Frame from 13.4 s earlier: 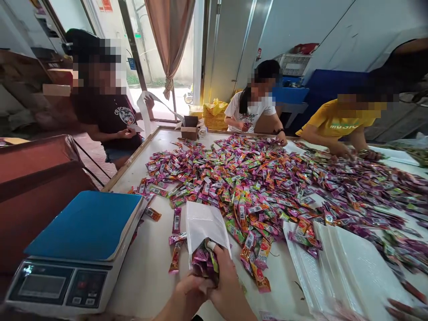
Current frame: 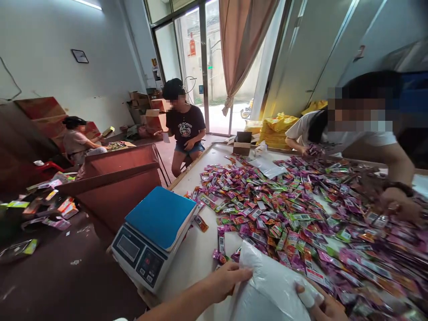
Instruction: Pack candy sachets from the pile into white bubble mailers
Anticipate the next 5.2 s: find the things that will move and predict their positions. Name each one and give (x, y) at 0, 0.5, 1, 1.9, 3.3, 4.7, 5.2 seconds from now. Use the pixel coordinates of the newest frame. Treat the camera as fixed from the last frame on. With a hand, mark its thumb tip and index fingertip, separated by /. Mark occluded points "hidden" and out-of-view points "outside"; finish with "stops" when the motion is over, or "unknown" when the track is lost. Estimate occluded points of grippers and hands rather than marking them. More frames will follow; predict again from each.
white bubble mailer: (271, 291) (217, 154) stops
handful of orange and purple candy sachets: hidden hidden hidden hidden hidden (344, 318) (326, 304)
left hand: (254, 273)/(254, 277) (227, 188)/(224, 189) outside/(255, 278) (272, 279)/(265, 245) (266, 262)/(261, 244) (258, 251)/(251, 247) (255, 241)/(246, 240)

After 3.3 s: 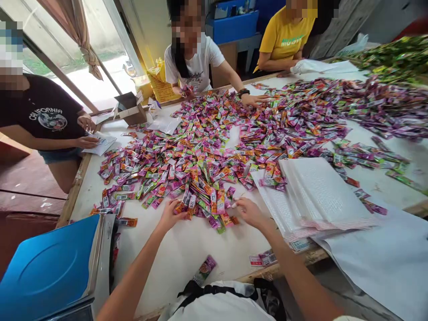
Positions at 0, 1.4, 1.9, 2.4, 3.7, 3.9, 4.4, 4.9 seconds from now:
handful of purple candy sachets: hidden (175, 209) (169, 210) (179, 205) (134, 210) (158, 208) (167, 205) (136, 170)
handful of orange and purple candy sachets: hidden (233, 202) (227, 201) (230, 203) (257, 210) (240, 204) (225, 196) (223, 194)
left hand: (188, 212)/(183, 200) (181, 208)/(176, 209) (175, 204)/(170, 208) (187, 208)/(177, 210) (145, 209)/(142, 211) (168, 208)/(163, 209) (172, 213)/(166, 196) (145, 173)/(142, 173)
right hand: (242, 211)/(233, 207) (229, 199)/(233, 199) (226, 202)/(228, 203) (228, 206)/(232, 208) (251, 211)/(255, 215) (235, 206)/(237, 207) (221, 198)/(223, 198) (221, 198)/(221, 195)

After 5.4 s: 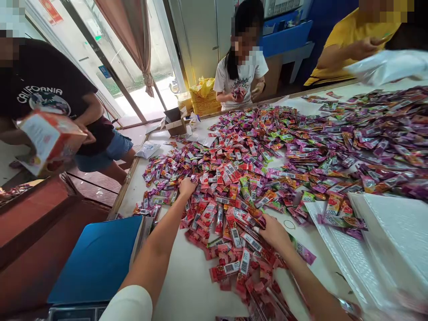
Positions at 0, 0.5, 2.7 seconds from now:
handful of purple candy sachets: (193, 180) (174, 171) (213, 297)
handful of orange and purple candy sachets: (258, 220) (295, 216) (279, 281)
left hand: (196, 183)/(192, 183) (181, 175)/(174, 173) (217, 317)/(211, 275)
right hand: (259, 228)/(261, 224) (286, 218)/(288, 215) (291, 303)/(272, 268)

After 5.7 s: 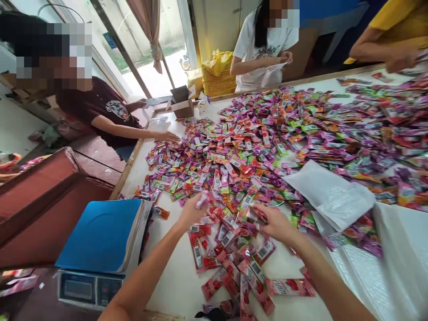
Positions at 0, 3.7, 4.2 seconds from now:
handful of purple candy sachets: hidden (161, 219) (185, 222)
handful of orange and purple candy sachets: (255, 216) (207, 188) (194, 204)
right hand: (257, 224)/(245, 210) (204, 197)/(211, 192) (200, 207)/(198, 205)

